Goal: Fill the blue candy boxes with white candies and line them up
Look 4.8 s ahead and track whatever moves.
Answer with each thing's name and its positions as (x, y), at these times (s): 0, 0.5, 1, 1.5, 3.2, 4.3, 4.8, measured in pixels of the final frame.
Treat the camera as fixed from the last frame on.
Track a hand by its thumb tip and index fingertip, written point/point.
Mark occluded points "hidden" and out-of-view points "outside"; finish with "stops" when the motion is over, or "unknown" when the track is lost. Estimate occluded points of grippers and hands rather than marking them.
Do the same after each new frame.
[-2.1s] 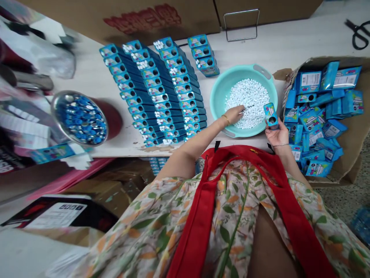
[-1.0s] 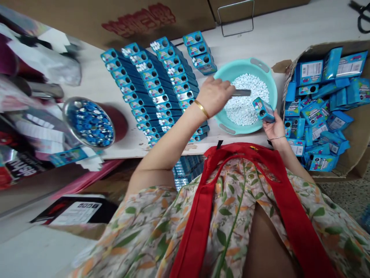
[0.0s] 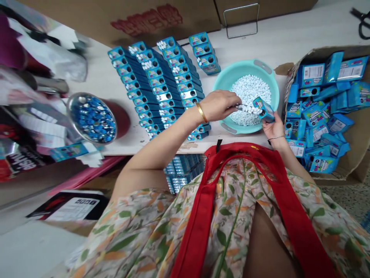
metal scoop: (245, 107) (252, 94) (247, 111) (241, 108) (245, 109) (208, 62) (209, 67)
blue candy box: (264, 109) (263, 110) (268, 108) (266, 109) (266, 107) (211, 70) (210, 69)
left hand: (237, 109)/(240, 107) (240, 93)/(240, 96) (245, 114)/(248, 115) (233, 111)/(236, 108) (234, 112)/(238, 108) (209, 79)/(206, 68) (214, 76)/(209, 66)
right hand: (274, 106)/(271, 112) (272, 108)/(269, 112) (278, 104)/(274, 114) (277, 104)/(272, 112) (275, 101)/(271, 111) (291, 120)/(302, 123) unknown

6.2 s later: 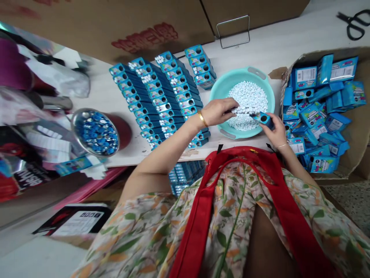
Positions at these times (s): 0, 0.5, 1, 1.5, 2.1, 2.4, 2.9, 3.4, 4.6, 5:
metal scoop: (242, 111) (252, 111) (244, 107) (244, 115) (252, 110) (238, 94) (249, 119) (244, 112) (245, 119) (250, 107)
blue candy box: (264, 119) (257, 116) (267, 110) (272, 107) (255, 113) (262, 108) (269, 102) (253, 110) (264, 102) (254, 110)
left hand: (234, 115)/(238, 110) (245, 111)/(245, 113) (241, 110)/(245, 109) (237, 120)/(241, 115) (245, 114)/(246, 114) (232, 98)/(236, 94) (246, 123)/(249, 119) (236, 115)/(240, 113) (238, 122)/(240, 118) (241, 111)/(244, 111)
right hand: (260, 125)/(264, 115) (256, 121)/(256, 112) (264, 118)/(272, 109) (268, 115)/(275, 105) (256, 120)/(255, 110) (261, 116)/(265, 106) (267, 110)/(274, 98) (256, 117)/(255, 107) (262, 110)/(267, 99) (253, 116)/(252, 106)

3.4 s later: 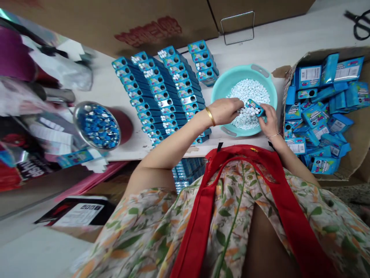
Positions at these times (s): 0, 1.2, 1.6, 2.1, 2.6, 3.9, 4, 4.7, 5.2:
metal scoop: (246, 110) (246, 117) (251, 105) (240, 112) (244, 116) (195, 71) (197, 70) (234, 95) (248, 110)
blue candy box: (255, 108) (266, 100) (255, 109) (260, 103) (260, 102) (202, 79) (203, 77) (208, 82) (208, 82)
blue candy box: hidden hidden hidden hidden hidden (290, 131) (291, 131) (274, 151) (268, 141)
left hand: (237, 112)/(242, 111) (239, 120)/(241, 116) (243, 108)/(246, 109) (232, 114)/(235, 114) (237, 120)/(238, 116) (202, 84)/(197, 76) (203, 82)/(197, 75) (229, 99)/(230, 94) (243, 115)/(250, 113)
right hand: (257, 115)/(257, 105) (263, 109)/(269, 98) (255, 115)/(254, 105) (259, 110)/(262, 101) (259, 109)/(262, 100) (292, 127)/(288, 122) (295, 127)/(289, 123) (279, 148)/(267, 144) (273, 131)/(267, 131)

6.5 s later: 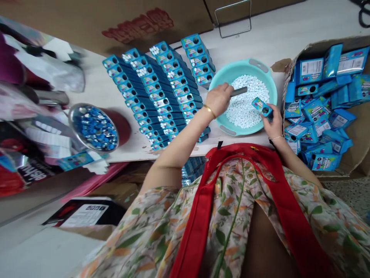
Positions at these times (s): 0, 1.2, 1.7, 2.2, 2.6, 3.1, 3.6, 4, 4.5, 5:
metal scoop: (239, 91) (252, 106) (241, 93) (248, 117) (245, 109) (247, 103) (245, 109) (244, 113) (251, 105) (248, 114)
blue candy box: (262, 108) (255, 110) (264, 102) (270, 99) (255, 106) (257, 108) (262, 101) (259, 101) (255, 108) (262, 99)
left hand: (231, 97)/(234, 93) (245, 115)/(248, 112) (232, 99)/(237, 98) (244, 122)/(247, 117) (234, 114)/(239, 109) (235, 107)/(240, 106) unknown
right hand: (261, 115)/(265, 105) (254, 115)/(253, 105) (262, 111)/(267, 100) (265, 109)/(273, 96) (257, 113)/(257, 103) (256, 115)/(256, 104) (260, 109)/(264, 99) (258, 109)/(262, 99) (252, 114)/(252, 104) (261, 108)/(265, 96)

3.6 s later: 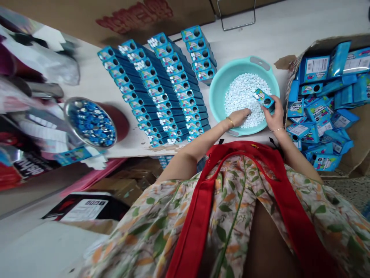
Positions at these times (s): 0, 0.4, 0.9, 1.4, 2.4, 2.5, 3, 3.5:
metal scoop: (247, 107) (245, 111) (253, 103) (249, 112) (251, 104) (253, 102) (198, 78) (206, 79)
blue candy box: (264, 99) (262, 99) (257, 106) (265, 97) (255, 107) (255, 109) (206, 86) (212, 87)
right hand: (262, 107)/(266, 97) (260, 107)/(264, 97) (254, 112)/(254, 102) (263, 106)/(268, 94) (252, 112)/(252, 101) (250, 113)/(251, 102) (265, 88)/(275, 74) (287, 89)/(294, 79)

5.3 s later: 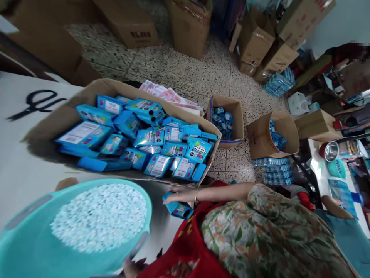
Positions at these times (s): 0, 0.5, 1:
blue candy box: (178, 206) (146, 210) (109, 215)

